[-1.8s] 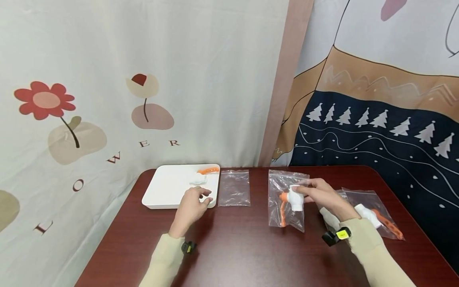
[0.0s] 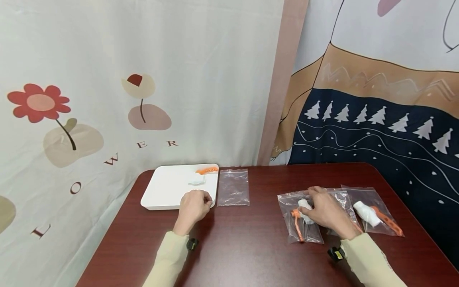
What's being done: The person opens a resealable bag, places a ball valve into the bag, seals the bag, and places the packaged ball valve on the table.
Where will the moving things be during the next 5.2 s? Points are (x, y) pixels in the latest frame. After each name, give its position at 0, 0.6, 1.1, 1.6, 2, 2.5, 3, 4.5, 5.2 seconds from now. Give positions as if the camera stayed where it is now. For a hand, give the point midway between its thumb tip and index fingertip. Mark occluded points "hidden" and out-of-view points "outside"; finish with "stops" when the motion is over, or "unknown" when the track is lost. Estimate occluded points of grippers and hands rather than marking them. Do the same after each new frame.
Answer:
clear resealable bag: (233, 187) (233, 187) (233, 187) (233, 187) (233, 188) (235, 192) (240, 199) (242, 200) (243, 200)
right hand: (297, 201) (282, 196) (253, 193) (231, 192) (224, 193) (227, 201) (232, 210) (244, 190) (246, 187)

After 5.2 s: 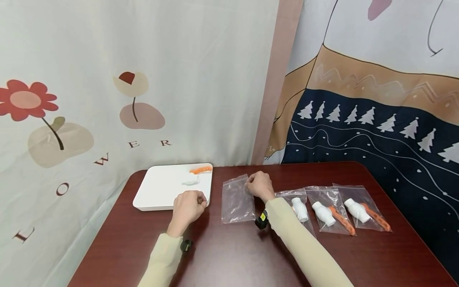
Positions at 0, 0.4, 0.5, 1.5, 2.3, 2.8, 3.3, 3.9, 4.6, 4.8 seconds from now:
clear resealable bag: (238, 199) (240, 198) (241, 197) (253, 193) (252, 202) (254, 206) (255, 214) (249, 206) stops
left hand: (198, 204) (198, 204) (198, 204) (206, 195) (228, 176) (239, 197) (238, 203) (242, 202) (248, 203) (248, 202)
right hand: (241, 186) (241, 182) (242, 181) (258, 180) (255, 188) (253, 193) (254, 187) (246, 202) (243, 207) (245, 203)

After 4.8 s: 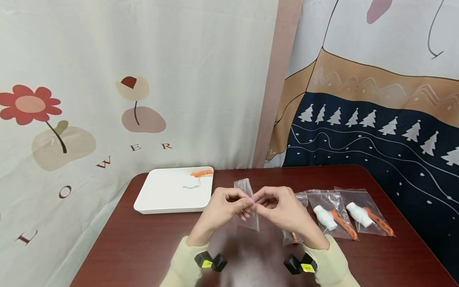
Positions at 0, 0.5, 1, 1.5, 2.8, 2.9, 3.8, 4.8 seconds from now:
clear resealable bag: (247, 206) (251, 206) (252, 209) (251, 211) (248, 205) (248, 203) (253, 201) (259, 201)
left hand: (248, 205) (247, 204) (246, 208) (245, 209) (225, 211) (222, 210) (226, 209) (206, 181)
right hand: (245, 206) (246, 206) (247, 208) (248, 210) (260, 204) (260, 203) (254, 197) (258, 192)

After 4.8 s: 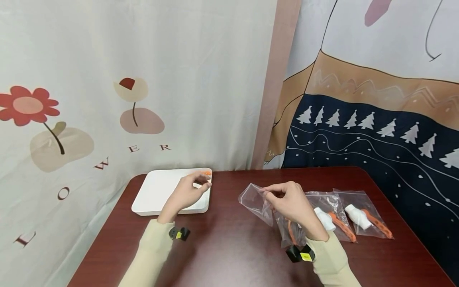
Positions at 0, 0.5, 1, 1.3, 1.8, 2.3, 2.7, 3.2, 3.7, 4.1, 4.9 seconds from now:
white ball valve with orange handle: (198, 180) (198, 180) (196, 179) (197, 180) (196, 180) (196, 180) (194, 178) (196, 175) (203, 175) (213, 176) (229, 178)
left hand: (204, 183) (196, 177) (193, 180) (189, 179) (190, 181) (191, 180) (191, 177) (192, 173) (199, 171) (209, 172) (223, 174)

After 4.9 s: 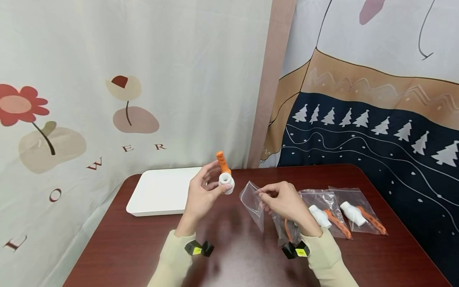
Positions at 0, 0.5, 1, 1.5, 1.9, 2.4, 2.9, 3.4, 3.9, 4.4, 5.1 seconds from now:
clear resealable bag: (252, 204) (253, 206) (253, 210) (254, 211) (257, 214) (259, 215) (258, 215) (255, 213) (253, 214) (251, 211) (245, 215)
white ball valve with orange handle: (226, 179) (232, 182) (241, 188) (246, 192) (248, 197) (247, 200) (247, 203) (250, 209) (250, 213) (253, 215) (243, 221)
left hand: (219, 174) (225, 178) (234, 185) (239, 187) (244, 193) (242, 197) (241, 201) (239, 197) (237, 200) (234, 201) (233, 199)
right hand: (252, 196) (250, 198) (249, 199) (249, 199) (250, 197) (250, 196) (249, 197) (249, 196) (246, 198) (247, 197) (243, 202)

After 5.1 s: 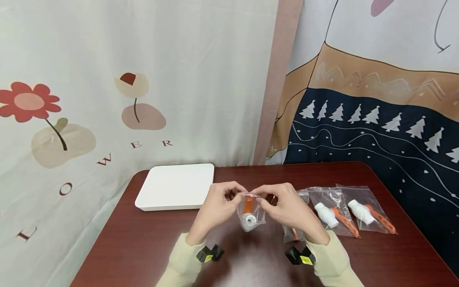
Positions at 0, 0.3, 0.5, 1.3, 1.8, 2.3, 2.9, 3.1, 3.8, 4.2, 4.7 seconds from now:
clear resealable bag: (250, 212) (243, 209) (240, 207) (248, 212) (250, 209) (251, 207) (251, 206) (252, 205) (252, 204) (250, 210) (251, 214)
white ball valve with orange handle: (248, 218) (241, 214) (239, 213) (252, 219) (253, 216) (254, 213) (258, 210) (258, 210) (251, 210) (251, 217) (252, 219)
left hand: (239, 196) (231, 191) (228, 187) (222, 205) (227, 205) (230, 196) (230, 190) (229, 192) (234, 188) (243, 195) (246, 198)
right hand: (248, 199) (251, 203) (244, 211) (251, 208) (259, 200) (262, 193) (263, 189) (262, 190) (262, 187) (250, 196) (247, 199)

